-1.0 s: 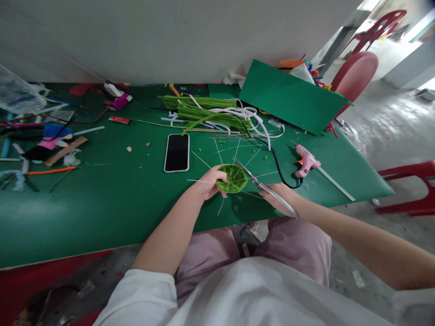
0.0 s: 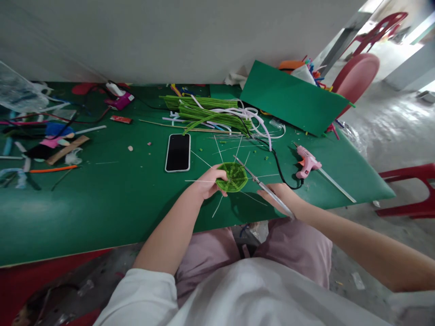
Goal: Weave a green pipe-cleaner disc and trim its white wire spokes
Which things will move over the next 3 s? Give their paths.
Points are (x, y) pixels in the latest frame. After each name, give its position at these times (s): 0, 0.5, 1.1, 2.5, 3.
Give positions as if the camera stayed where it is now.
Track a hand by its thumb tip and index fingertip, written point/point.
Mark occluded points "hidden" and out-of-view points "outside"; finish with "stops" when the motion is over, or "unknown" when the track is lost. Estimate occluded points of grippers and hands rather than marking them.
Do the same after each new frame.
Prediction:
green pipe-cleaner disc with white wire spokes: (232, 177) (230, 176) (236, 186) (232, 167) (229, 166)
large silver scissors: (262, 185) (266, 182) (269, 164) (272, 159) (282, 192)
left hand: (228, 179)/(233, 166) (227, 177)/(232, 162) (234, 186)/(241, 172) (236, 168)/(231, 159) (232, 168)/(225, 156)
right hand: (259, 190)/(268, 200) (263, 193)/(270, 197) (251, 177)/(261, 178) (252, 173)/(260, 175) (274, 210)/(276, 194)

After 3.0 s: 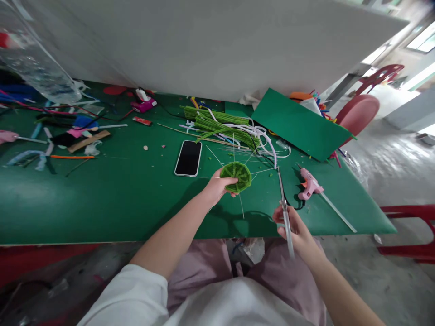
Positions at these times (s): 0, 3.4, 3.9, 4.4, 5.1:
green pipe-cleaner disc with white wire spokes: (236, 177) (239, 210) stops
large silver scissors: (285, 209) hidden hidden (263, 236) (262, 234)
left hand: (240, 179)/(233, 167) (238, 216)/(242, 192) stops

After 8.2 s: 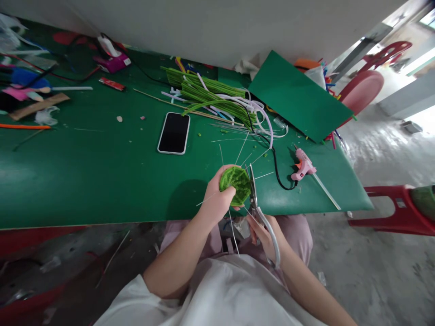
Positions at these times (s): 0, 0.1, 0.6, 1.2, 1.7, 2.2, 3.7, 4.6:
green pipe-cleaner disc with white wire spokes: (235, 186) (235, 186) (235, 182) (234, 180) (230, 177) (228, 181) (229, 178) (222, 175)
large silver scissors: (256, 209) (256, 207) (256, 204) (256, 203) (257, 198) (260, 202) (257, 199) (261, 188)
left hand: (234, 192)/(240, 169) (234, 191)/(239, 168) (235, 187)/(240, 166) (233, 185)/(239, 165) (231, 184)/(234, 161) (229, 187)/(229, 160) (228, 183)/(232, 163) (222, 180)/(224, 159)
right hand: (248, 215)/(254, 235) (248, 214)/(254, 234) (248, 210)/(254, 234) (247, 208)/(259, 231) (266, 210)/(259, 225) (280, 222)/(258, 226) (250, 205)/(259, 232) (262, 198)/(259, 210)

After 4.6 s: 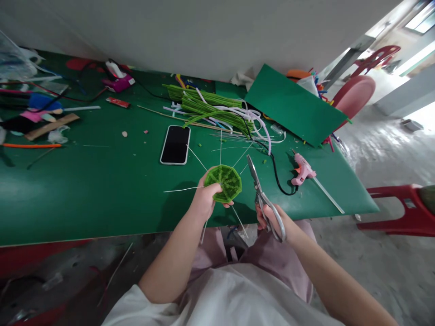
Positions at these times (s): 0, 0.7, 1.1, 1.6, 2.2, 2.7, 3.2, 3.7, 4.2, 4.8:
green pipe-cleaner disc with white wire spokes: (223, 184) (239, 198) (253, 197) (257, 160) (258, 142) (248, 148) (243, 152) (221, 164) (212, 162) (215, 165)
large silver scissors: (261, 195) (303, 184) (300, 184) (299, 153) (299, 128) (283, 135) (276, 139) (253, 156) (260, 160) (251, 166)
left hand: (222, 189)/(224, 168) (241, 199)/(241, 179) (255, 211)/(257, 175) (183, 151)/(178, 145) (250, 153)/(248, 132) (250, 145)/(250, 135) (246, 149)/(245, 141) (225, 162)/(223, 162) (214, 163)/(210, 162) (215, 167)/(214, 165)
right hand: (263, 205)/(260, 217) (260, 200)/(271, 199) (262, 198)/(274, 197) (268, 164)/(277, 164) (267, 143)/(277, 144) (256, 153)/(263, 151) (253, 155)/(262, 155) (250, 168)/(251, 162) (262, 175)/(262, 160) (257, 178)/(253, 166)

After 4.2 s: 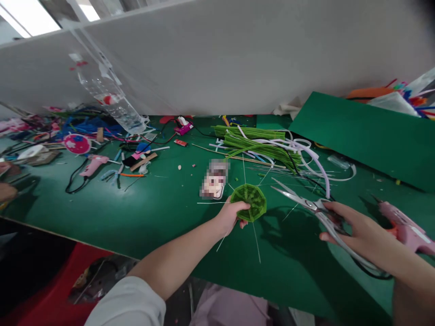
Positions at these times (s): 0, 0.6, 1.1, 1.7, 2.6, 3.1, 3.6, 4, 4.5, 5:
large silver scissors: (314, 207) (300, 213) (294, 213) (296, 210) (292, 209) (288, 211) (287, 212) (287, 213) (296, 225) (291, 226)
left hand: (249, 205)/(246, 202) (250, 211)/(250, 207) (252, 213)/(251, 209) (249, 212)/(250, 204) (241, 206)/(250, 187) (242, 210)/(251, 186) (243, 212)/(252, 189) (243, 212)/(252, 188) (248, 211)/(258, 190) (243, 210)/(252, 189)
right hand: (318, 233)/(317, 206) (309, 234)/(303, 213) (303, 231)/(299, 216) (302, 229)/(302, 216) (298, 226)/(297, 217) (291, 232)/(296, 221) (290, 233)/(295, 219) (290, 232)/(293, 222) (290, 233)/(289, 235) (287, 238)/(287, 239)

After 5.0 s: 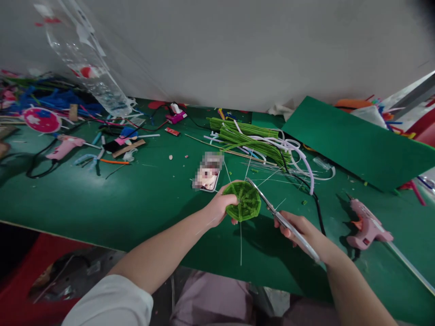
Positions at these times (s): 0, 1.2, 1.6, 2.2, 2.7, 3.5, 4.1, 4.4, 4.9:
green pipe-cleaner disc with white wire spokes: (241, 200) (242, 200) (243, 200) (243, 203) (247, 210) stops
large silver scissors: (280, 217) (279, 218) (278, 215) (282, 221) (288, 240) (288, 242) (284, 239) (285, 239) (288, 239)
left hand: (238, 202)/(246, 183) (237, 202)/(243, 185) (237, 202)/(243, 186) (237, 205)/(244, 188) (242, 213)/(247, 215) (242, 212)/(250, 216) (242, 211)/(252, 212) (242, 212)/(255, 208) (243, 212)/(253, 207)
right hand: (277, 229)/(275, 230) (280, 231)/(275, 231) (272, 226)/(281, 233) (276, 226)/(287, 238) (287, 251)/(298, 267) (282, 249)/(299, 269) (293, 251)/(291, 271) (290, 251)/(293, 268) (279, 248)/(293, 264)

